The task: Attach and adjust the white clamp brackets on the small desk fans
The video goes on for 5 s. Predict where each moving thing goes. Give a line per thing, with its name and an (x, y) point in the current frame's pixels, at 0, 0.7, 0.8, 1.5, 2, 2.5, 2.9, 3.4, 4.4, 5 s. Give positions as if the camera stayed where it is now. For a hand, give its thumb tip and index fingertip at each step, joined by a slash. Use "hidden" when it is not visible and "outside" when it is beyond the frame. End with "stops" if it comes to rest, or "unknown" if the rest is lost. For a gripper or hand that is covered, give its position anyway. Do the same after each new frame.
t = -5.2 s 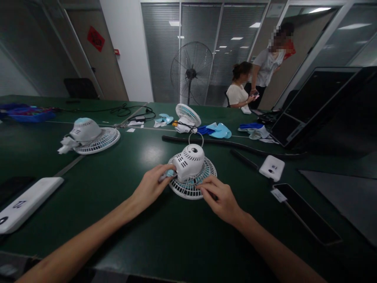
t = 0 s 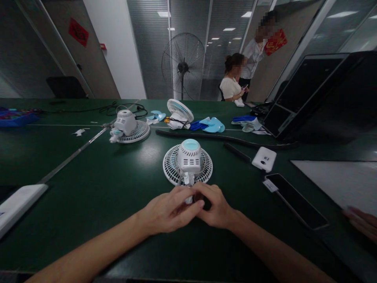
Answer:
white clamp bracket: (189, 200) (195, 208) (196, 209) (178, 193) (180, 196) (181, 188) (182, 184) (187, 186) (186, 185) (185, 185)
white screw knob: hidden (207, 173) (206, 175) (199, 180) (201, 181) (200, 182) (195, 181) stops
left hand: (192, 208)/(200, 192) (192, 229)/(204, 211) (192, 225)/(205, 215) (181, 196)/(176, 196) (184, 199)/(183, 194) (191, 198)/(182, 188) (184, 186)/(180, 180) (185, 189)/(185, 182) stops
right hand: (189, 209)/(189, 198) (206, 177)/(205, 170) (204, 179)/(203, 172) (199, 185)/(197, 177) (201, 186)/(198, 178) (200, 187)/(197, 179) (196, 185)/(192, 177) (195, 185)/(192, 178) (194, 181)/(195, 187) (195, 180)/(194, 183)

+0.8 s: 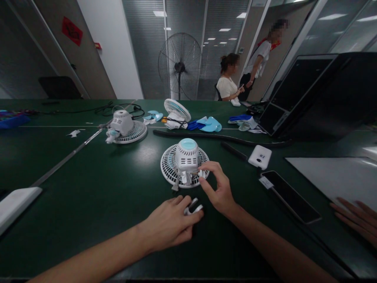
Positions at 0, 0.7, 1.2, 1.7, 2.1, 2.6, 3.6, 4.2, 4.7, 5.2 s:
white clamp bracket: (194, 208) (176, 192) (178, 195) (179, 188) (180, 184) (185, 186) (184, 185) stops
white screw knob: (203, 174) (197, 178) (199, 180) (197, 180) (193, 180) stops
left hand: (190, 224)/(203, 214) (180, 195)/(174, 195) (182, 198)/(181, 193) (189, 196)/(180, 187) (182, 185)/(178, 179) (183, 188)/(183, 181) stops
right hand: (202, 178)/(200, 171) (197, 183)/(194, 175) (198, 185)/(196, 177) (197, 185)/(195, 178) (193, 184)/(190, 176) (193, 184)/(190, 177) (192, 180)/(192, 186) (193, 179)/(192, 182) stops

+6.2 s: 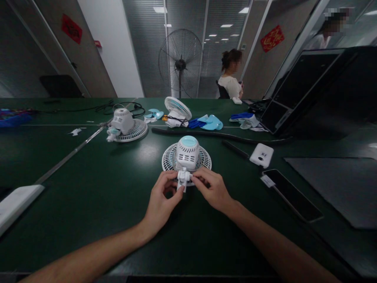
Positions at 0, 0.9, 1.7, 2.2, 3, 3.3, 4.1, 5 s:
left hand: (183, 187)/(182, 178) (184, 188)/(182, 177) (183, 187)/(182, 177) (183, 187)/(182, 177) (184, 188)/(181, 177) (184, 185)/(181, 171) stops

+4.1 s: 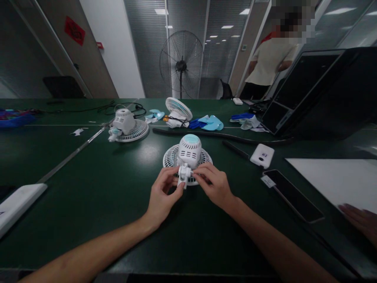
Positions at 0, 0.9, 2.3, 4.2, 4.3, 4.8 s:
small white fan with blue motor cap: (188, 157) (188, 159) (188, 159) hidden (68, 146) (68, 146)
white clamp bracket: (183, 176) (183, 179) (185, 182) hidden hidden (70, 156)
right hand: (195, 176)/(193, 176) (194, 183)/(193, 173) (194, 175)/(195, 187) (189, 191)/(186, 193) stops

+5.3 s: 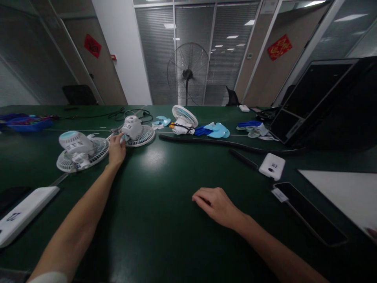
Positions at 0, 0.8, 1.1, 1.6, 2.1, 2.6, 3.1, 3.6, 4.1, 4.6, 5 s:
small white fan with black-holed motor top: (136, 132) (155, 153) (177, 164) (134, 137) (133, 134) (133, 135) (154, 146) (207, 177) stops
white clamp bracket: (123, 139) (149, 176) (152, 174) hidden hidden hidden hidden (191, 200) (181, 200) (178, 198) (182, 199)
light blue screw knob: (125, 138) (155, 167) (154, 171) (118, 143) (133, 149) (145, 153) (155, 167) hidden hidden hidden hidden
left hand: (124, 141)/(124, 134) (156, 174)/(158, 165) (158, 174)/(161, 167) (124, 144)/(120, 140) (129, 141)/(125, 136) (131, 143)/(130, 142) (155, 163)/(156, 162) (195, 206)/(198, 208) (183, 207)/(186, 182) (184, 200)/(185, 189) (189, 201)/(187, 191)
right hand: (195, 199)/(193, 203) (194, 200)/(188, 193) (193, 201)/(186, 189) (197, 196)/(191, 190) (198, 196)/(191, 192) (198, 197)/(191, 193) (198, 197)/(191, 193) (198, 212)/(199, 215) (192, 219)/(192, 215) (192, 216)/(190, 208) (193, 218)/(191, 213)

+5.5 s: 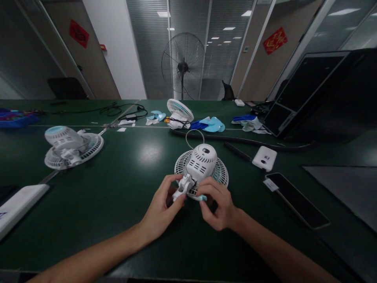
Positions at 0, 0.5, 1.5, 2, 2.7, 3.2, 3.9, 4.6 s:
light blue screw knob: (202, 198) (193, 191) (190, 188) (190, 187) (190, 187) (191, 188) (191, 188) (187, 187)
left hand: (184, 196)/(185, 180) (184, 191)/(181, 179) (183, 192)/(181, 181) (182, 187)/(182, 178) (185, 195)/(181, 178) (186, 196)/(182, 179) (186, 196)/(183, 179) (185, 193)/(182, 184)
right hand: (201, 205)/(197, 198) (198, 198)/(190, 193) (196, 192)/(190, 188) (197, 194)/(193, 189) (198, 193)/(194, 187) (208, 152)/(206, 150) (205, 155)/(203, 155) (191, 191)/(193, 196)

